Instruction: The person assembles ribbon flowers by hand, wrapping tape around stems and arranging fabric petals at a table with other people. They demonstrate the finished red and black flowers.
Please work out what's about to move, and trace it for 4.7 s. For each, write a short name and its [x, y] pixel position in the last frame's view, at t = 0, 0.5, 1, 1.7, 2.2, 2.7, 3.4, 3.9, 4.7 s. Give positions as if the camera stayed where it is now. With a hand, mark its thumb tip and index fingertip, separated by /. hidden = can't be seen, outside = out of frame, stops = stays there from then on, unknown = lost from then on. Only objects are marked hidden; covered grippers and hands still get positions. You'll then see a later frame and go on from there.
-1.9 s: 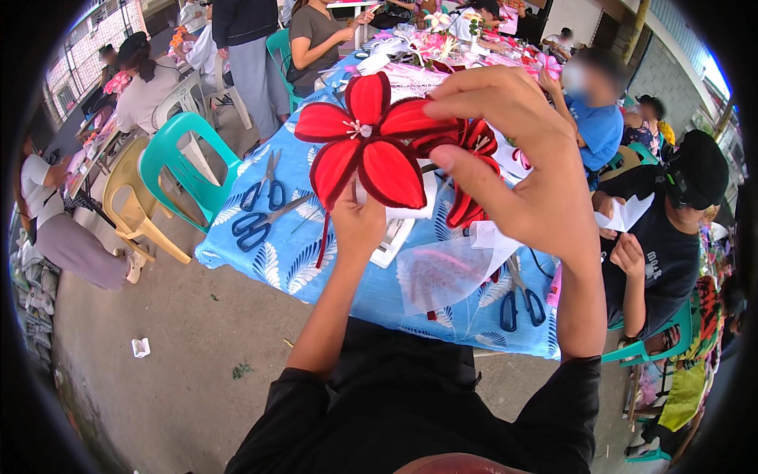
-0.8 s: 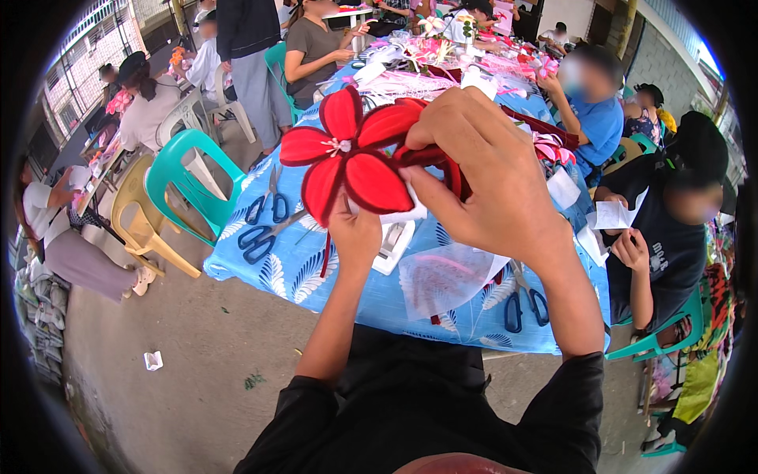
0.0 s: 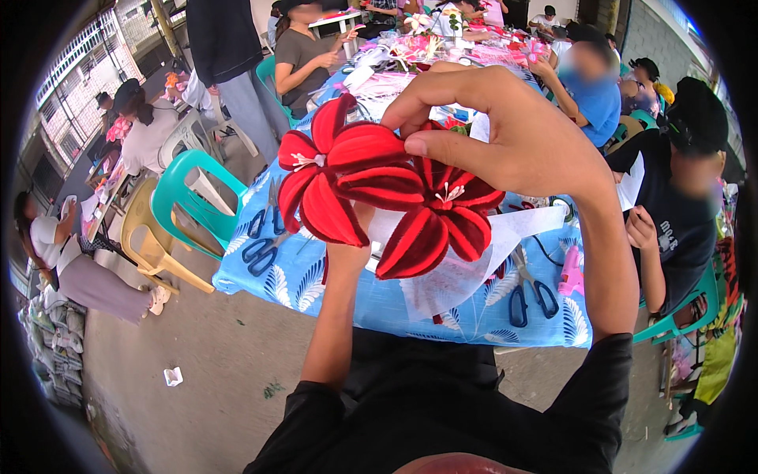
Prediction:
two red flowers on white foam block: [386, 186] [378, 173] [393, 181] [392, 186] [407, 169] [417, 162] [439, 149] [436, 180] [439, 179]
left hand: [370, 190]/[362, 165] [366, 185]/[353, 164] [386, 202]/[354, 174] [383, 212]/[359, 181] [391, 187]/[382, 162] [392, 182]/[385, 163] [423, 169]/[410, 141] [423, 212]/[386, 168] [430, 209]/[395, 164]
right hand: [425, 141]/[403, 120] [408, 150]/[399, 113] [421, 156]/[386, 123] [428, 111]/[391, 101] [439, 126]/[417, 124] [528, 112]/[516, 100] [462, 184]/[470, 157] [459, 218]/[478, 192] [457, 221]/[474, 188]

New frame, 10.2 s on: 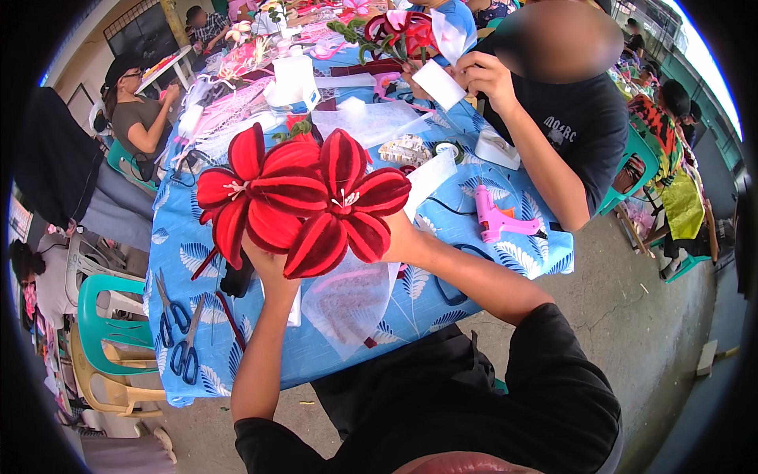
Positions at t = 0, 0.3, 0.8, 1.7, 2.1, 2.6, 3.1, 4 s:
two red flowers on white foam block: [301, 199] [302, 200] [306, 194] [313, 194] [303, 190] [298, 183] stops
left hand: [300, 228]/[253, 205] [307, 231]/[247, 201] [304, 229]/[278, 200] [296, 222]/[279, 194] [291, 221]/[276, 194] [280, 214]/[264, 188] [284, 211]/[271, 185] [278, 217]/[264, 190]
right hand: [333, 240]/[328, 200] [333, 241]/[327, 197] [340, 239]/[334, 205] [350, 230]/[342, 205] [348, 221]/[351, 186] [390, 116]/[388, 98] [353, 168]/[349, 155] [406, 91]/[408, 82]

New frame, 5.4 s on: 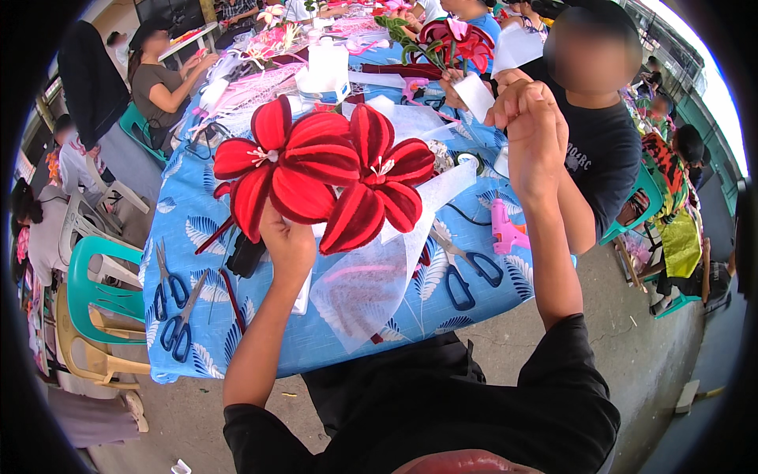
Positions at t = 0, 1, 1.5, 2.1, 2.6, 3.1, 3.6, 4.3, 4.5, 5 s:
two red flowers on white foam block: [324, 173] [323, 173] [325, 175] [325, 172] [324, 170] [313, 154] [311, 163] [318, 167] [318, 167] [325, 170]
left hand: [302, 198]/[292, 170] [301, 198]/[292, 172] [300, 200]/[291, 173] [303, 199]/[290, 169] [304, 199]/[290, 170] [300, 183]/[280, 153] [321, 192]/[283, 160] [322, 195]/[295, 165] [323, 195]/[297, 166] [335, 200]/[293, 166]
right hand: [535, 91]/[519, 109] [501, 86]/[484, 93] [518, 81]/[509, 116] [427, 152]/[428, 115] [372, 234]/[362, 184] [344, 220]/[344, 168] [345, 216]/[346, 176] [345, 214]/[356, 164] [346, 213]/[357, 162] [349, 219]/[364, 170]

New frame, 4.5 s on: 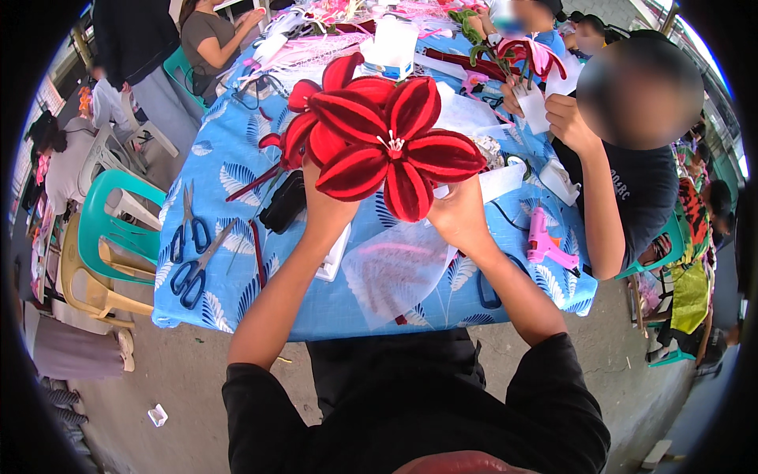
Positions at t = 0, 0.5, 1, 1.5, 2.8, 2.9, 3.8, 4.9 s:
two red flowers on white foam block: [381, 135] [389, 139] [389, 147] [382, 150] [331, 110] [314, 104] [184, 109] [159, 126]
single red flower with green stem: [272, 142] [272, 142] [272, 142] [272, 142] [272, 142] [272, 142] [272, 142] [303, 99]
left hand: [379, 165]/[358, 130] [393, 172]/[356, 129] [390, 176]/[361, 136] [374, 180]/[337, 140] [338, 158]/[326, 120] [329, 136]/[320, 107] [223, 98]/[201, 92] [194, 98]/[172, 86]
right hand: [401, 187]/[421, 139] [402, 194]/[428, 149] [406, 193]/[427, 141] [394, 196]/[429, 147] [354, 179]/[399, 124] [366, 180]/[409, 116] [328, 166]/[326, 164] [303, 139]/[298, 139]

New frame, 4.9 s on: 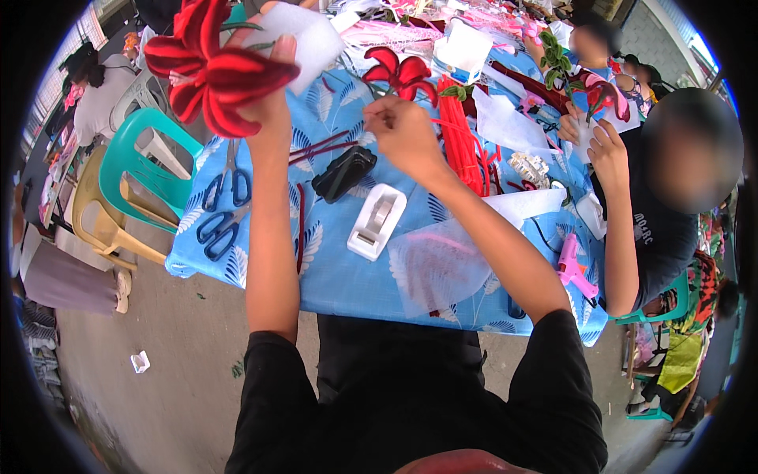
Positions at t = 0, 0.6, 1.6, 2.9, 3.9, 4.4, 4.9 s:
two red flowers on white foam block: [237, 62] [348, 72] [418, 116] [432, 110] [427, 97] [427, 88] [407, 72]
single red flower with green stem: [399, 76] [616, 21] hidden [668, 40] [631, 3] outside outside
left hand: [283, 44]/[260, 26] [403, 99]/[377, 55] [456, 154]/[442, 100] [447, 152]/[435, 103] [444, 134]/[415, 86] [446, 122]/[417, 77] [444, 116]/[421, 86]
right hand: [375, 116]/[369, 115] [612, 22]/[618, 6] [579, 32]/[595, 24] [550, 40]/[566, 36] [536, 26]/[552, 21] [508, 15]/[521, 8] outside

